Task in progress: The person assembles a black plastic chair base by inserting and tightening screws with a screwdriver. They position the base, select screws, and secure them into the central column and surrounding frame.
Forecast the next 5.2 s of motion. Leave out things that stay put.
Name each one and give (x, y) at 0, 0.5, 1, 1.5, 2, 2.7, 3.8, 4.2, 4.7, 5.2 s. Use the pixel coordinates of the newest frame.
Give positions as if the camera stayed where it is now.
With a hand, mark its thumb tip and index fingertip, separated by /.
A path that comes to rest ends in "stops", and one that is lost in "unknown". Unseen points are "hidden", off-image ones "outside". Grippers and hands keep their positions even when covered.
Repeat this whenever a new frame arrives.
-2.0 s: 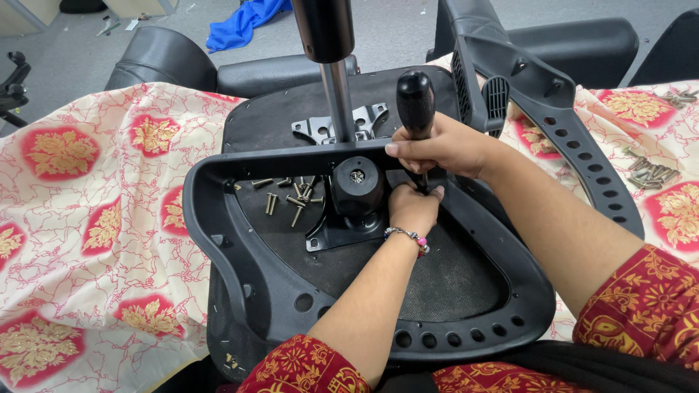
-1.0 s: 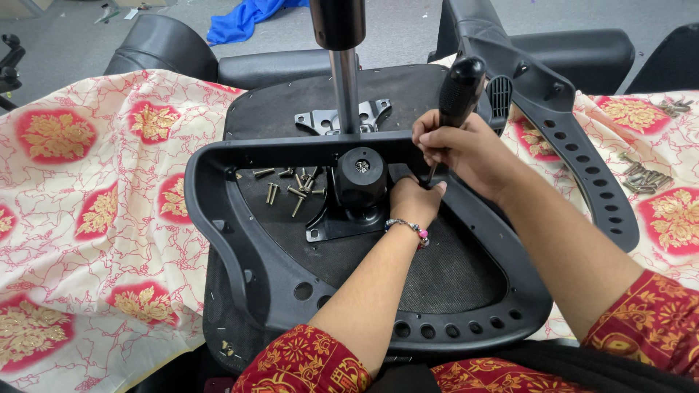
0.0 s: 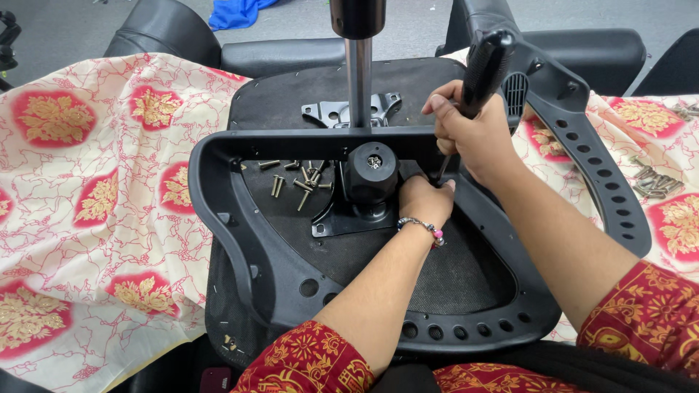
black-handled screwdriver: (475, 93) (439, 114) (457, 108) (452, 102) (442, 96) (453, 111) (421, 114) (449, 127) (516, 149) (556, 180)
left hand: (453, 182)/(434, 187) (456, 181)/(446, 181) (450, 180)/(433, 185) (450, 181)/(432, 181) (447, 182)/(423, 179) (448, 178)/(434, 181) (444, 178)/(431, 184) (449, 182)/(433, 183) (450, 176)/(433, 185) (436, 171)/(435, 186)
right hand: (434, 100)/(432, 111) (413, 110)/(416, 118) (430, 150)/(407, 139) (417, 151)/(408, 163) (409, 107)/(403, 114) (425, 153)/(404, 152) (393, 129)/(396, 133) (414, 125)/(416, 134) (476, 120)/(469, 133) (535, 154)/(495, 155)

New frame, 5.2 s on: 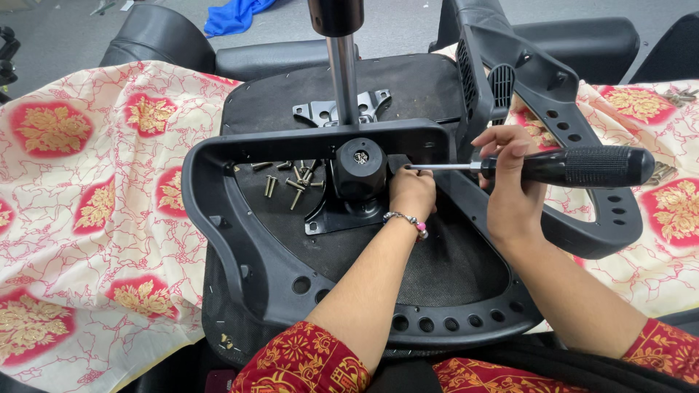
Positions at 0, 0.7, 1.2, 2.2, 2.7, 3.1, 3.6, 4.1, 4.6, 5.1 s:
black-handled screwdriver: (541, 167) (535, 199) (502, 195) (511, 204) (514, 205) (512, 205) (509, 206) (510, 207) (513, 207) (516, 208)
left hand: (428, 165)/(428, 181) (441, 180)/(429, 185) (377, 162)/(367, 144) (369, 157)/(366, 156) (363, 151)/(359, 155) (362, 145)/(356, 155) (364, 148)/(362, 153) (364, 156)/(356, 146) (364, 144)/(354, 139) (366, 142)/(358, 139)
right hand: (519, 142)/(482, 146) (481, 160)/(465, 171) (445, 169)/(441, 143) (460, 171)/(437, 163) (461, 170)/(440, 165) (462, 172)/(441, 167) (460, 173)/(438, 169) (461, 173)/(439, 170) (464, 171)/(443, 168) (468, 173)/(446, 170)

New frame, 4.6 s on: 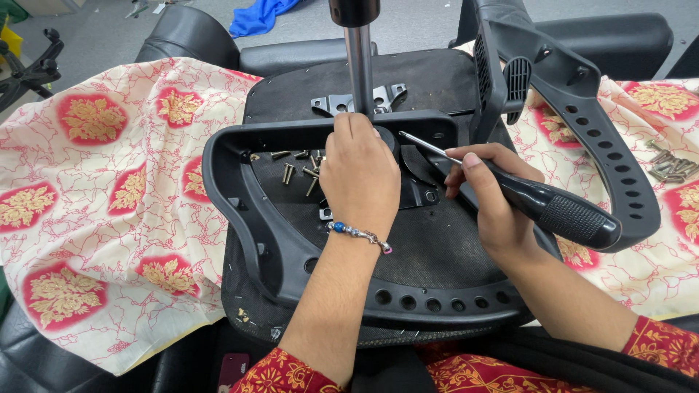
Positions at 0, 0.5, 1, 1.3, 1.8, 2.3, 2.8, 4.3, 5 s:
black-handled screwdriver: (518, 191) (521, 193) (523, 193) (535, 192) (564, 208) (524, 209) (498, 214) (578, 194) (529, 216)
left hand: (374, 132)/(365, 127) (376, 129)/(368, 127) (385, 135)/(378, 136) (395, 139)/(387, 144) (441, 161)/(431, 163) (456, 182)/(442, 167) (456, 181)/(446, 182) (451, 202)/(445, 187) (477, 200)/(460, 194)
right hand: (470, 156)/(450, 155) (474, 158)/(454, 156) (481, 155)/(457, 155) (493, 156)/(468, 158) (527, 172)/(500, 170) (476, 190)/(478, 180) (459, 202)/(466, 189) (554, 155)/(523, 156) (481, 215)/(499, 192)

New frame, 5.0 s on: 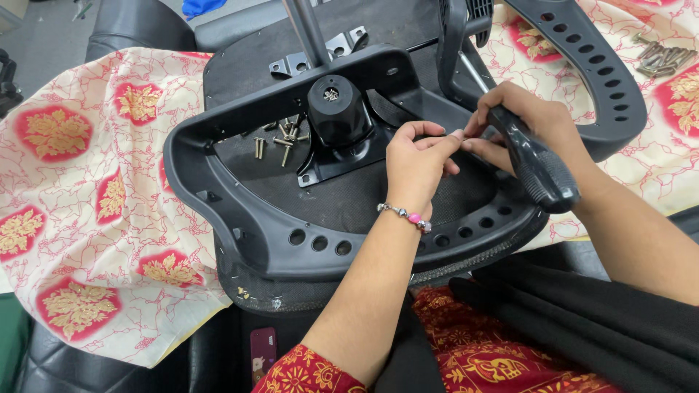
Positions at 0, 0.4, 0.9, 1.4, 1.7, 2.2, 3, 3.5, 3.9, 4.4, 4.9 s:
black-handled screwdriver: (516, 136) (523, 134) (486, 136) (469, 140) (464, 143) (462, 139) (461, 143) (462, 142) (459, 142) (461, 139) (523, 107)
left hand: (461, 131)/(443, 129) (442, 133)/(439, 134) (462, 142)/(460, 142) (458, 141)/(456, 138) (448, 131)/(455, 135) (453, 128)/(455, 135) (450, 131)/(455, 135) (451, 130)/(456, 138) (448, 133)/(455, 135) (453, 131)/(458, 141) (458, 132)/(458, 140)
right hand: (465, 146)/(480, 117) (474, 127)/(497, 117) (464, 137)/(472, 125) (470, 135)/(460, 120) (469, 137)/(457, 121) (473, 134)/(460, 120) (474, 137)/(455, 129) (478, 143)/(457, 131) (475, 142)/(454, 131) (479, 138)/(458, 117) (478, 97)/(493, 63)

